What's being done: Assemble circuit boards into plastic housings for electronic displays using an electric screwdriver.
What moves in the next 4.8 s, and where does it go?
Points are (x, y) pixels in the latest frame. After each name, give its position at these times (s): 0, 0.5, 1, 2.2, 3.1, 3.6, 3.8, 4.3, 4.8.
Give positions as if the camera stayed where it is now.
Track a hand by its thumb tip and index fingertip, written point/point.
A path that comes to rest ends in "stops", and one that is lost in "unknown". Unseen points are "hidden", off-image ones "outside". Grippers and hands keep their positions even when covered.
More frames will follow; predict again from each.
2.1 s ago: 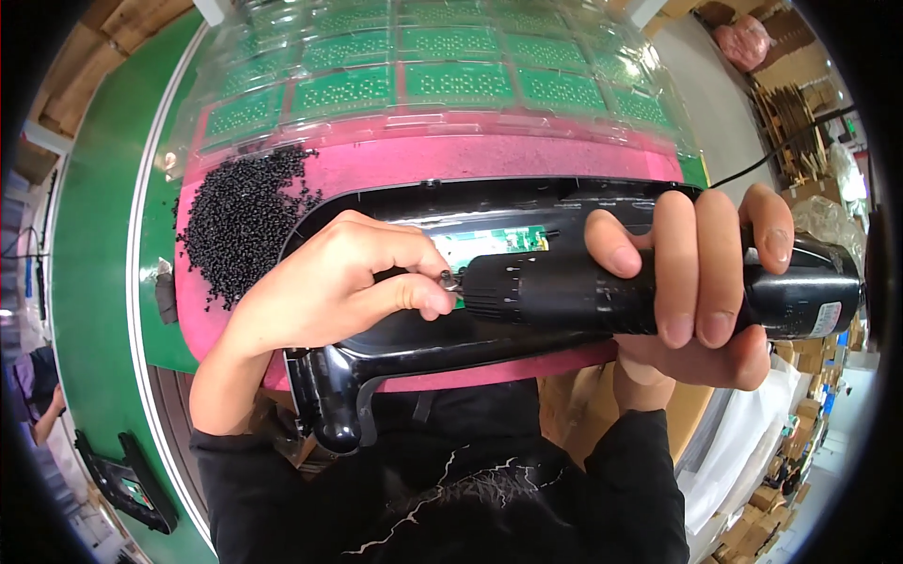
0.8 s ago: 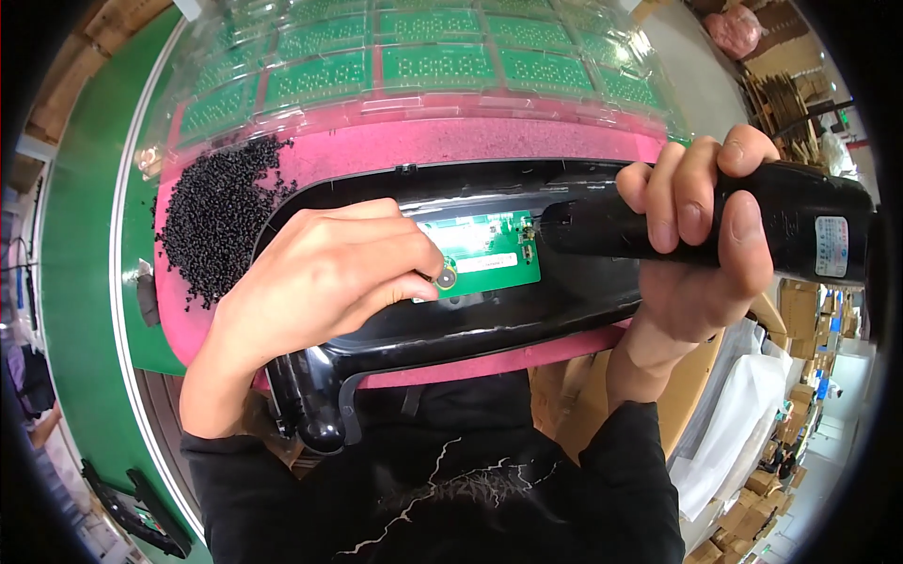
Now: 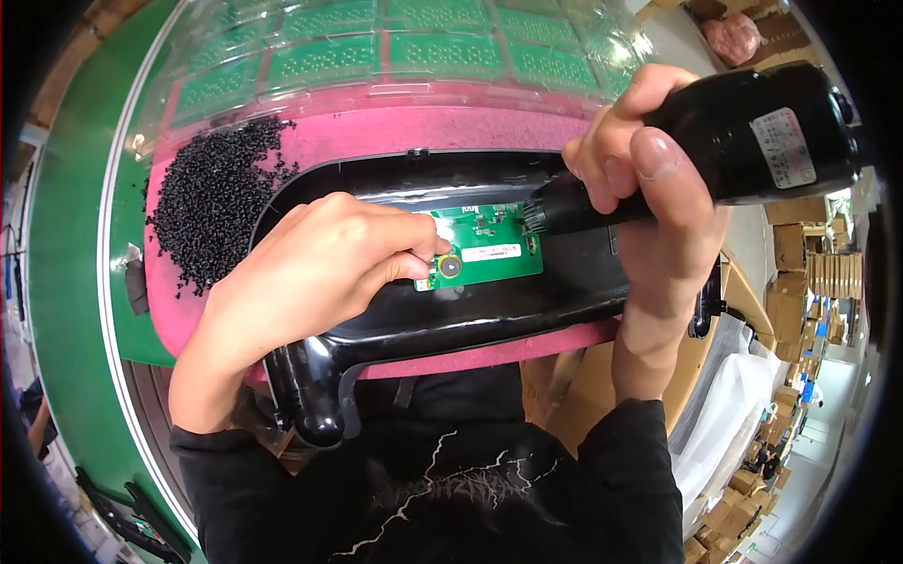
black electric screwdriver: (684, 158) (693, 251) (673, 289) (630, 140) (659, 249) (645, 264) (636, 293) (681, 301) (712, 240)
left hand: (417, 268)/(408, 253) (440, 258)/(439, 246) (438, 255)/(444, 248) (416, 230)/(404, 214) (418, 197)/(427, 185) (424, 228)/(435, 199) (421, 260)/(440, 216) (459, 316)/(469, 213) (336, 186)/(307, 149)
right hand: (640, 131)/(619, 91) (842, 290)/(821, 192) (830, 435)/(862, 309) (518, 154)/(509, 83) (601, 320)/(595, 187) (459, 402)/(501, 246) (567, 437)/(597, 266) (816, 410)/(824, 288) (736, 255)/(705, 189)

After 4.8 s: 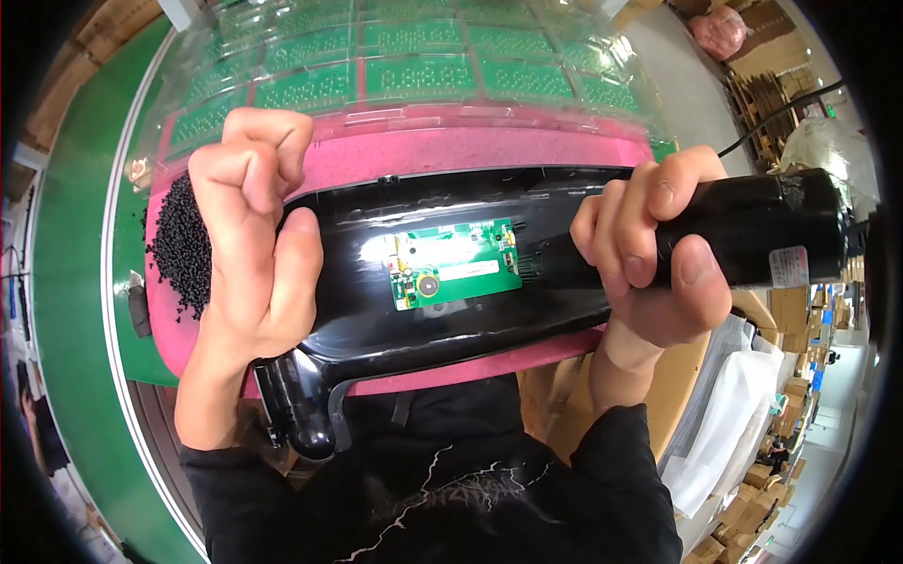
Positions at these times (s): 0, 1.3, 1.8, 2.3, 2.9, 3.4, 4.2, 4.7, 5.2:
black electric screwdriver: (684, 237) (613, 126) stops
black plastic display housing: (473, 289) (540, 256) (190, 292) (48, 306) (25, 379) stops
black plastic display housing: hidden hidden (639, 379) (679, 352) (757, 306) (590, 293) (518, 278) (517, 278) (529, 278)
left hand: (307, 216)/(276, 185) (323, 219)/(311, 206) (71, 277)/(45, 242) (47, 339)/(53, 321) (105, 236)/(110, 218) (445, 240)/(447, 195) (395, 233)/(406, 204) (396, 232)/(409, 200) (402, 213)/(398, 196)
right hand: (694, 250)/(660, 185) (769, 242)/(792, 212) (637, 344)/(660, 335) (639, 345)/(645, 346) (713, 352)/(721, 338) (480, 374)/(506, 352) outside outside outside

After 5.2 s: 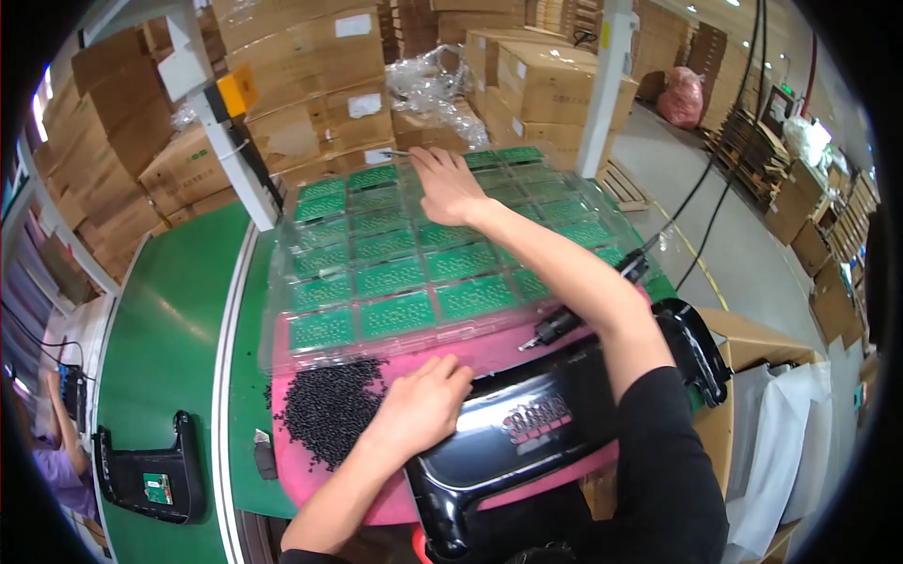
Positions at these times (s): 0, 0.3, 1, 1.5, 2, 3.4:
green circuit board: (405, 154) (467, 302) (550, 490) (547, 453) (528, 413) (527, 414)
left hand: (465, 392)/(460, 381) (439, 361)/(383, 303) (522, 507)/(543, 488) (506, 484)/(517, 425) (492, 458)/(490, 402) (493, 457)/(493, 401)
right hand: (431, 194)/(415, 158) (522, 351)/(465, 284) (593, 468)/(589, 459) (602, 462)/(590, 420) (576, 424)/(563, 379) (578, 421)/(563, 377)

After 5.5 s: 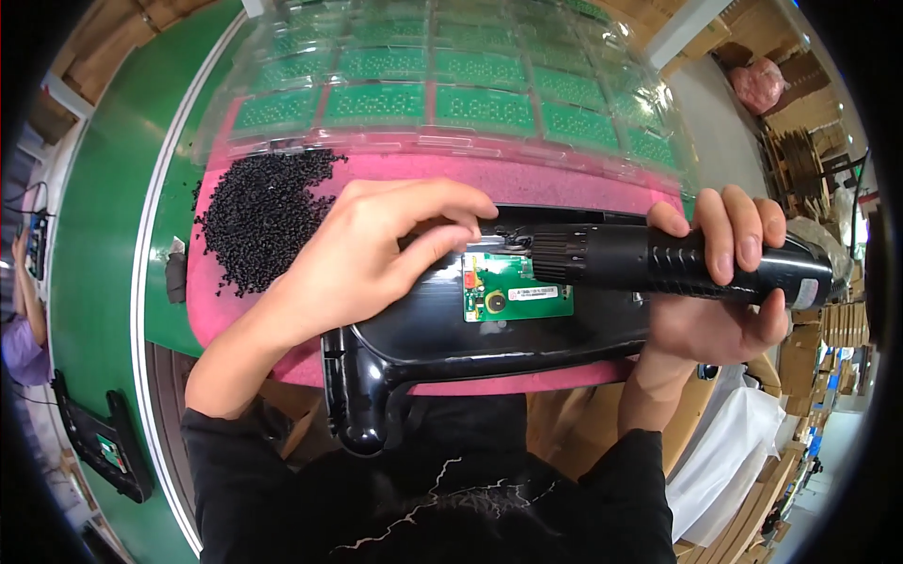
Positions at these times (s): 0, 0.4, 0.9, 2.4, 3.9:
black electric screwdriver: (670, 262) (660, 279) (664, 290) (700, 246) (664, 280)
left hand: (463, 237)/(480, 212) (473, 260)/(486, 225) (448, 235)/(450, 222) (472, 300)/(473, 292) (487, 294)/(475, 278)
right hand: (773, 319)/(773, 239) (756, 355)/(771, 270) (753, 355)/(770, 275) (723, 247)/(696, 190) (734, 312)/(740, 227)

